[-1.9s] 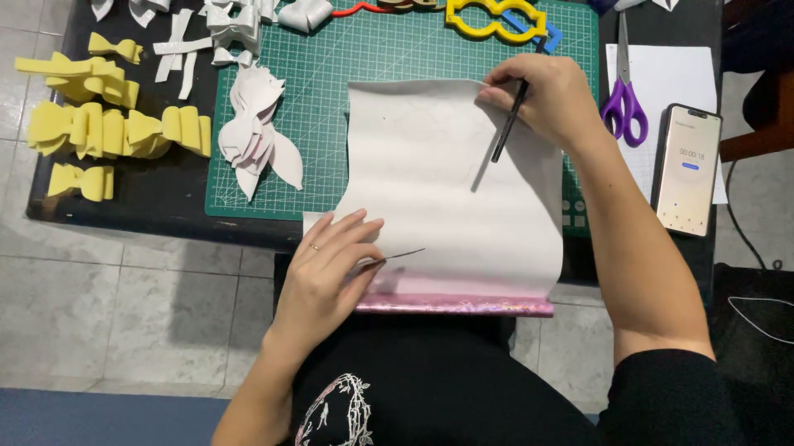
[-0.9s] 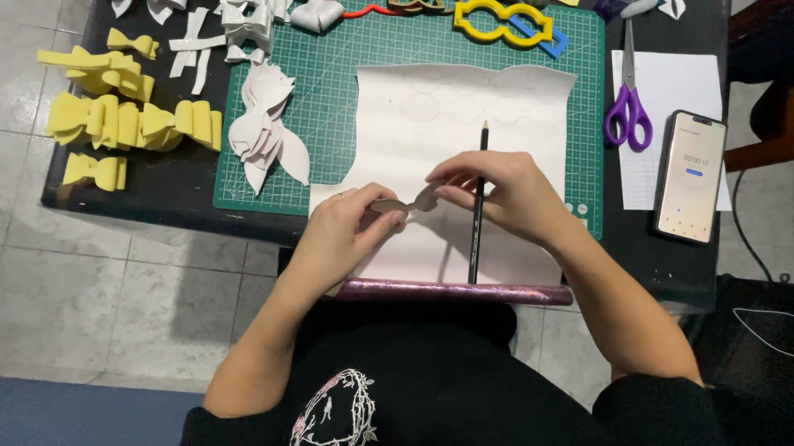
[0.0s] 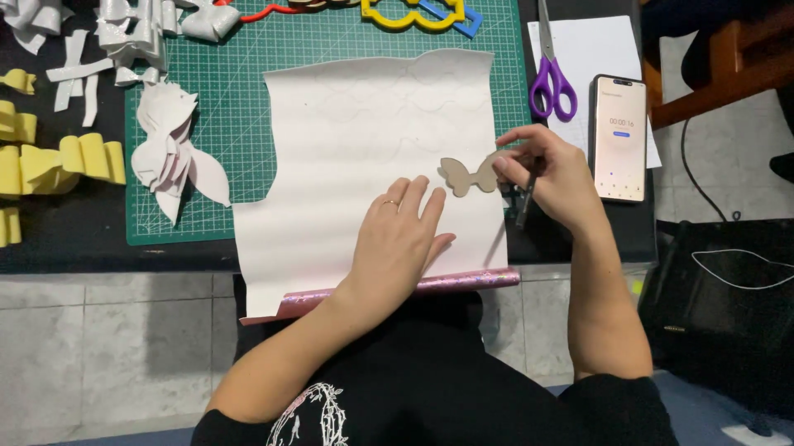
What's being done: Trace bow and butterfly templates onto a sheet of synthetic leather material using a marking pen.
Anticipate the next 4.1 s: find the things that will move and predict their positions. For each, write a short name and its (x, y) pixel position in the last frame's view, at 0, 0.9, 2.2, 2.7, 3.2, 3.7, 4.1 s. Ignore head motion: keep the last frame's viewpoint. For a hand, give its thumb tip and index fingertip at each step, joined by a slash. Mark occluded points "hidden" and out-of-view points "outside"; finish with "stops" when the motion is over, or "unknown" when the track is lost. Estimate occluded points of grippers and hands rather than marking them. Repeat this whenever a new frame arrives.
black pencil: (530, 186) (524, 170) (537, 208) stops
left hand: (453, 233)/(440, 191) (474, 232)/(466, 186) (462, 221)/(462, 189) (463, 210)/(460, 183) (456, 196)/(455, 178) (457, 192)/(457, 175) (452, 194)/(456, 165)
right hand: (495, 166)/(496, 143) (489, 188)/(500, 150) (519, 185)/(500, 187) (500, 193)/(509, 186) stops

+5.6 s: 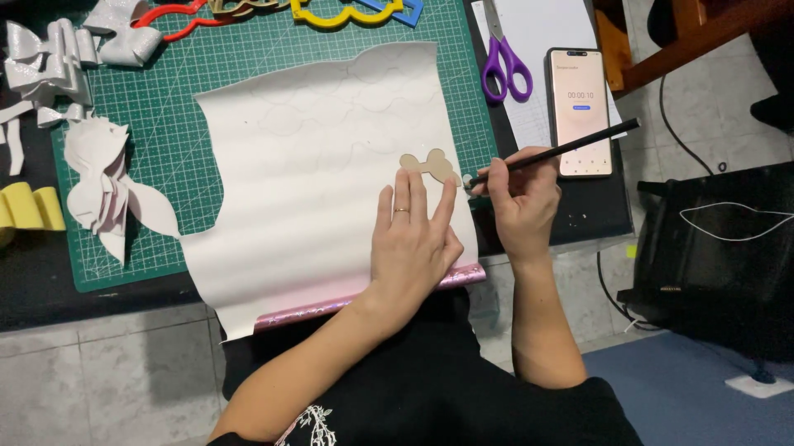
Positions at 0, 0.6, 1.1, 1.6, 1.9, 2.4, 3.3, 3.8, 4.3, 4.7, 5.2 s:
black pencil: (551, 154) (541, 146) (525, 127) (515, 113) (504, 109) (496, 98) (470, 116) (456, 116) (450, 129) (452, 134) (451, 140)
left hand: (447, 227)/(451, 181) (448, 227)/(450, 180) (447, 227)/(448, 179) (449, 228)/(447, 179) (448, 227)/(445, 183) (448, 227)/(444, 182) (451, 227)/(434, 204) (454, 232)/(436, 220) (459, 236)/(442, 230) stops
right hand: (496, 161)/(509, 164) (489, 158)/(501, 160) (473, 143)/(485, 145) (467, 131)/(480, 136) (456, 129)/(470, 131) (452, 120)/(465, 120) (427, 138)/(442, 135) (415, 135)/(428, 132) (411, 148)/(423, 144) (411, 152)/(423, 150) (410, 161)/(424, 157)

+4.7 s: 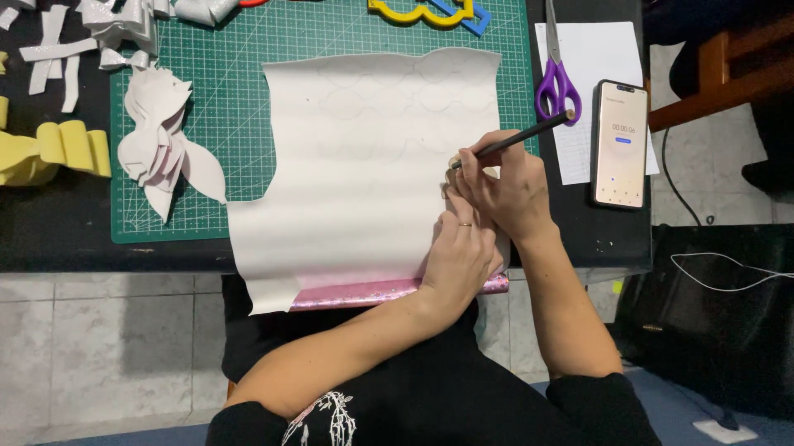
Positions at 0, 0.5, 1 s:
right hand: (467, 151)/(479, 151) (463, 160)/(477, 158) (457, 169)/(471, 164)

